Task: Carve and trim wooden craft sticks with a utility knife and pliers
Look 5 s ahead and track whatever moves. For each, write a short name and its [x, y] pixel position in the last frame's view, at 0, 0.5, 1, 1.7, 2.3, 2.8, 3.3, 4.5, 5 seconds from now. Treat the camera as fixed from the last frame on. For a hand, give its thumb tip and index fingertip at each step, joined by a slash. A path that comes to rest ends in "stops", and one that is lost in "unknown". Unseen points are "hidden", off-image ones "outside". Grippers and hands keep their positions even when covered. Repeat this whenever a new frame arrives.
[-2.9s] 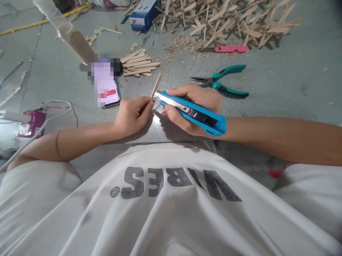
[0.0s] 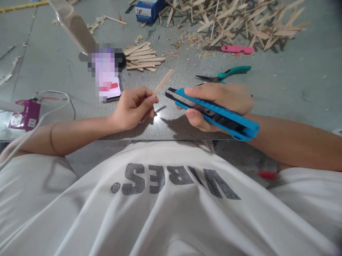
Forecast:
blue utility knife: hidden [193, 124] [193, 126] [202, 135] [192, 78] [190, 76] [195, 83] [192, 107] [195, 107]
slotted wooden craft stick: [161, 85] [162, 89] [159, 97] [159, 108] [148, 82] [166, 86] [170, 73] [183, 103] [183, 104]
left hand: [164, 98]/[155, 106] [160, 100]/[155, 107] [156, 98]/[148, 110] [159, 111]/[150, 120] [150, 87]/[141, 100] [166, 89]/[148, 108] [166, 79]/[152, 99] [179, 102]/[168, 112] [181, 108]/[169, 115]

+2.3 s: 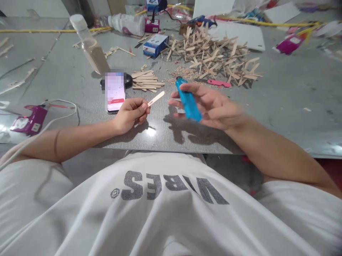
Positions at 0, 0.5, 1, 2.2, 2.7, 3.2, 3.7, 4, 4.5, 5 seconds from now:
blue utility knife: [188, 101] [186, 99] [190, 104] [188, 124] [190, 124] [192, 125] [189, 125] [188, 126] [190, 128] hidden
slotted wooden craft stick: [153, 100] [169, 105] [172, 96] [181, 119] [181, 120] [182, 121] [183, 129] [183, 130] [186, 132] [186, 134]
left hand: [156, 104]/[145, 114] [170, 108]/[152, 121] [169, 100]/[155, 113] [178, 118]/[168, 126] [180, 123]/[169, 129] [182, 123]/[169, 129] [185, 129]/[169, 132] [184, 129]/[168, 133] [189, 131]/[171, 136] [183, 132]/[171, 137]
right hand: [195, 117]/[181, 91] [186, 105]/[180, 106] [179, 108]/[176, 100] [176, 124]/[178, 124] [177, 123]/[178, 124] [177, 124]/[178, 124] [178, 128]/[178, 127] [178, 130]/[179, 130] [179, 131]/[180, 133] [179, 134]/[180, 134]

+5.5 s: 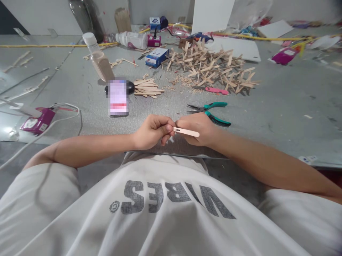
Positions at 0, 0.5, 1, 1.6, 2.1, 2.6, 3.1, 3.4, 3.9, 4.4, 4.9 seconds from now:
slotted wooden craft stick: [183, 131] [183, 129] [183, 127] [183, 136] [182, 138] [183, 131] [182, 126] [183, 131] [180, 121] [180, 120] [181, 118]
left hand: [186, 128]/[168, 136] [185, 126]/[170, 135] [187, 129]/[170, 136] [174, 137]/[168, 141] [172, 137]/[167, 141] [180, 133]/[170, 136] [186, 129]/[169, 133] [181, 133]/[170, 135] [178, 123]/[168, 130] [185, 123]/[168, 129] [176, 120]/[169, 128]
right hand: [178, 129]/[175, 133] [176, 128]/[179, 131] [175, 129]/[179, 133] [179, 136]/[180, 139] [177, 138]/[177, 138] [182, 130]/[180, 132] [181, 127]/[184, 130] [181, 130]/[180, 134] [177, 123]/[174, 126] [176, 123]/[173, 124] [178, 120]/[173, 120]

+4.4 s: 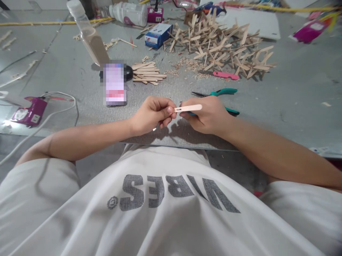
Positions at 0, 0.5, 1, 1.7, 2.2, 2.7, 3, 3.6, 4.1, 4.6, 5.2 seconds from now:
blue utility knife: [191, 114] [190, 113] [189, 111] hidden hidden hidden hidden [190, 111] [195, 115] [195, 118] [195, 121]
slotted wooden craft stick: [184, 109] [185, 107] [183, 104] [186, 120] [185, 122] [187, 115] [187, 119] [188, 107] [189, 111] [187, 118] [188, 123]
left hand: [190, 112]/[170, 119] [179, 109]/[171, 118] [185, 108]/[170, 116] [184, 118]/[172, 125] [176, 121]/[172, 127] [193, 113]/[171, 123] [190, 117]/[172, 125] [194, 108]/[172, 121] [193, 112]/[174, 123] [189, 120]/[172, 127] [191, 122]/[171, 128]
right hand: [179, 113]/[175, 114] [181, 110]/[176, 110] [178, 111]/[174, 109] [184, 119]/[182, 122] [178, 123]/[181, 123] [184, 116]/[182, 119] [185, 118]/[182, 122] [181, 112]/[178, 109] [180, 114]/[177, 117] [183, 120]/[183, 125] [181, 123]/[183, 127]

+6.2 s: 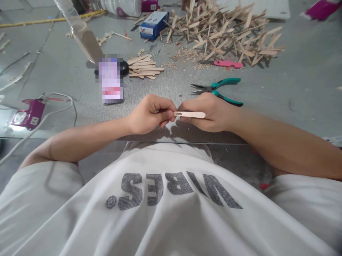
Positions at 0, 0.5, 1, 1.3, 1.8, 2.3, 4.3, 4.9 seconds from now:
blue utility knife: hidden hidden [196, 113] [195, 111] [195, 108] [202, 104] [171, 104] [187, 110]
slotted wooden craft stick: [186, 114] [186, 114] [185, 115] [185, 112] [184, 103] [178, 93] [156, 100] [167, 109]
left hand: [177, 117]/[169, 124] [167, 113]/[169, 120] [172, 111]/[168, 122] [173, 113]/[168, 121] [188, 104]/[169, 117] [166, 99]/[168, 100] [146, 2]/[151, 54] unknown
right hand: [183, 118]/[185, 122] [184, 116]/[182, 118] [183, 115]/[181, 116] [182, 113]/[180, 117] [179, 109]/[174, 110] [179, 106]/[180, 105] [175, 107]/[173, 108] [180, 115]/[182, 116]

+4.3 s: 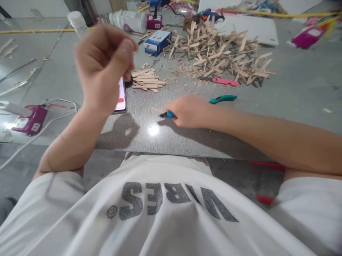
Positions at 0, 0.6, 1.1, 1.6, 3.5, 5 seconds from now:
blue utility knife: [172, 114] [187, 121] [184, 114] [184, 112] [195, 114] [195, 114]
slotted wooden craft stick: [158, 110] [169, 120] [171, 116] [171, 116] [171, 116] hidden
smartphone: [120, 96] [120, 96] [120, 96] [113, 93] [169, 162] [161, 142]
right hand: [176, 118]/[174, 119] [180, 126]/[182, 127] [173, 118]/[176, 111] [173, 111]/[177, 106] unknown

